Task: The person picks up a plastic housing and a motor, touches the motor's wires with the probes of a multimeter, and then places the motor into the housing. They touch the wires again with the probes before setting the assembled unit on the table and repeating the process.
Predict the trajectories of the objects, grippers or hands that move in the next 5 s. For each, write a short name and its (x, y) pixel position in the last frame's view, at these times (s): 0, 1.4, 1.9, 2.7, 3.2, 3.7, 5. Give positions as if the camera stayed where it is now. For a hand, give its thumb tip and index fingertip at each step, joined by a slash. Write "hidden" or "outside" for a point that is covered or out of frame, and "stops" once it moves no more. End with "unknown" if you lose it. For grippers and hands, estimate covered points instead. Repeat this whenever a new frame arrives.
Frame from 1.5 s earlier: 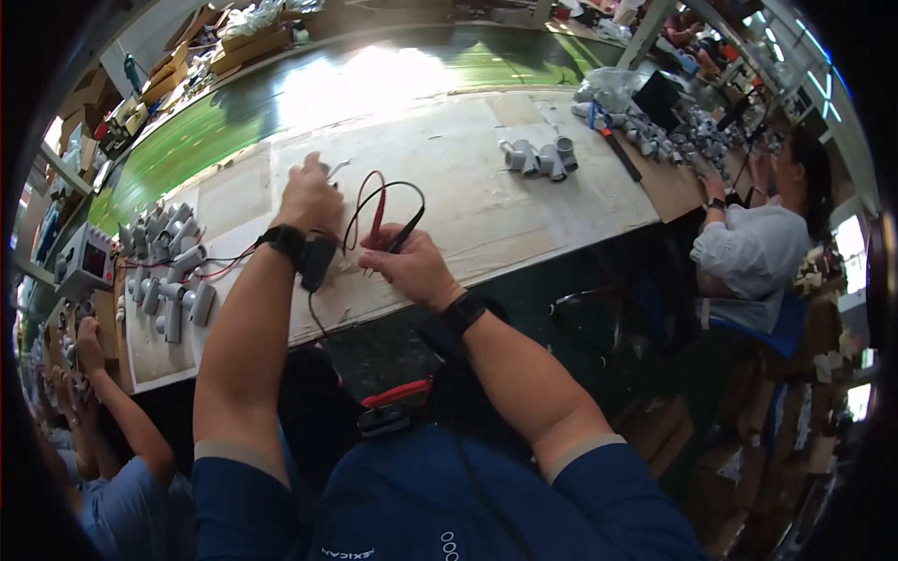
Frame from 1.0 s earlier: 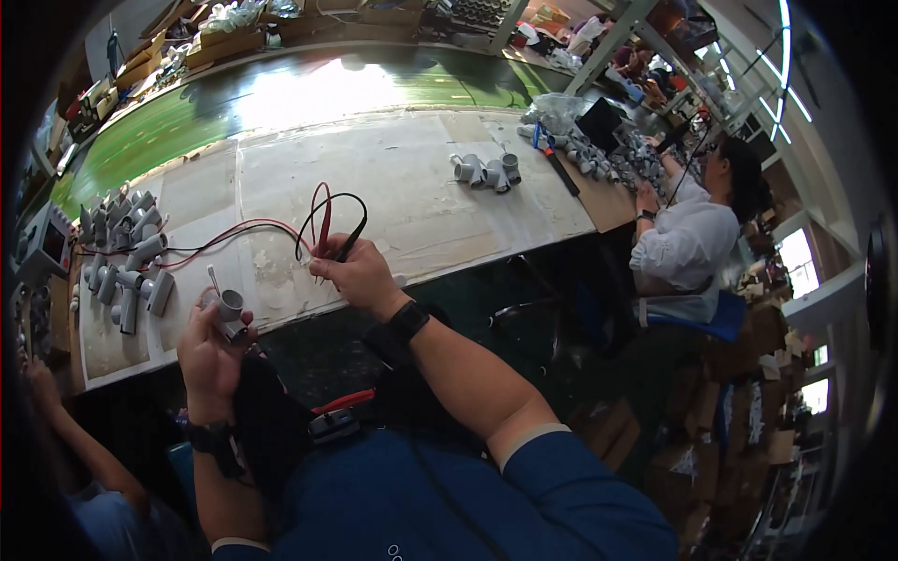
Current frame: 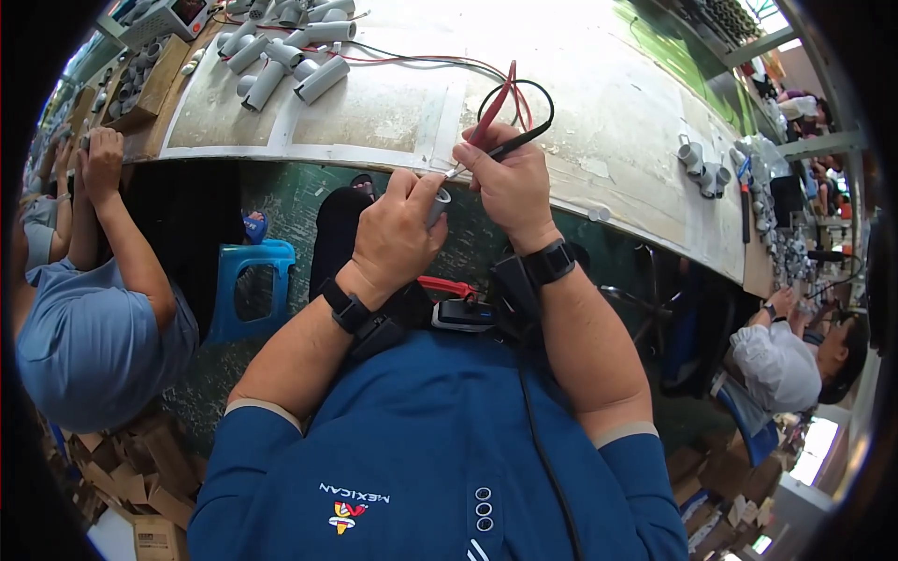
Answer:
red and black multimeter probes: (491, 139) hidden (488, 148) (533, 133) (598, 149) hidden (456, 120)
gray plastic motor housing: (436, 205) (440, 205) (432, 190) (417, 163) hidden hidden hidden
left hand: (441, 215)/(441, 176) (443, 217)/(451, 180) (438, 216)/(447, 179) (422, 179)/(427, 137) (363, 73)/(358, 36) (699, 215)/(730, 208) (582, 77)/(606, 59)

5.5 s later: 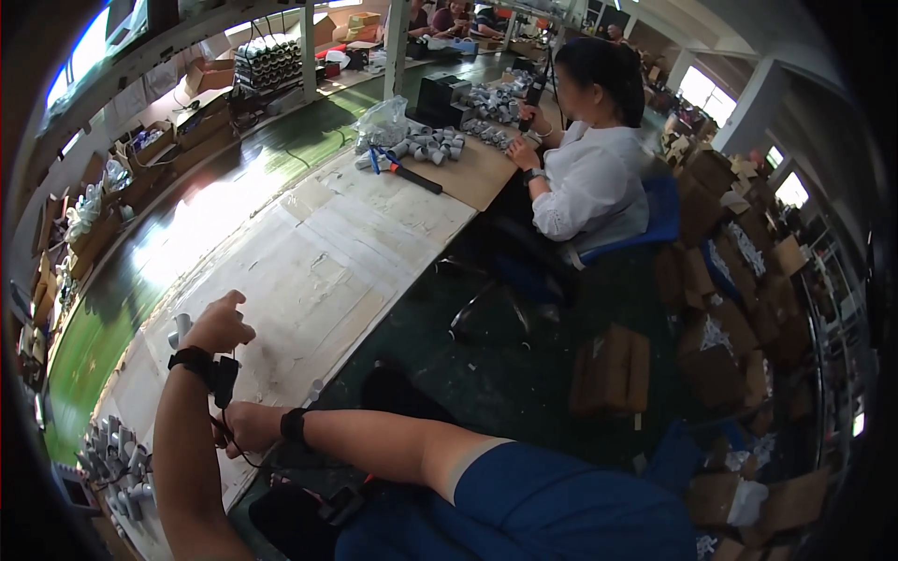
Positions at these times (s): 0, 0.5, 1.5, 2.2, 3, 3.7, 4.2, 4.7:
red and black multimeter probes: (224, 432) (224, 403) (225, 413) (226, 440) (230, 445) (231, 445) hidden hidden
gray plastic motor housing: (255, 333) (173, 474) (227, 503) (272, 499) (276, 493) stops
left hand: (249, 332)/(244, 306) (147, 453)/(156, 448) (228, 495)/(215, 491) (258, 502)/(265, 493) (259, 498)/(267, 488) unknown
right hand: (233, 454)/(227, 443) (228, 432)/(226, 426) (223, 439)/(220, 431) (228, 467)/(225, 458) (234, 471)/(229, 462) (236, 472)/(230, 463) unknown

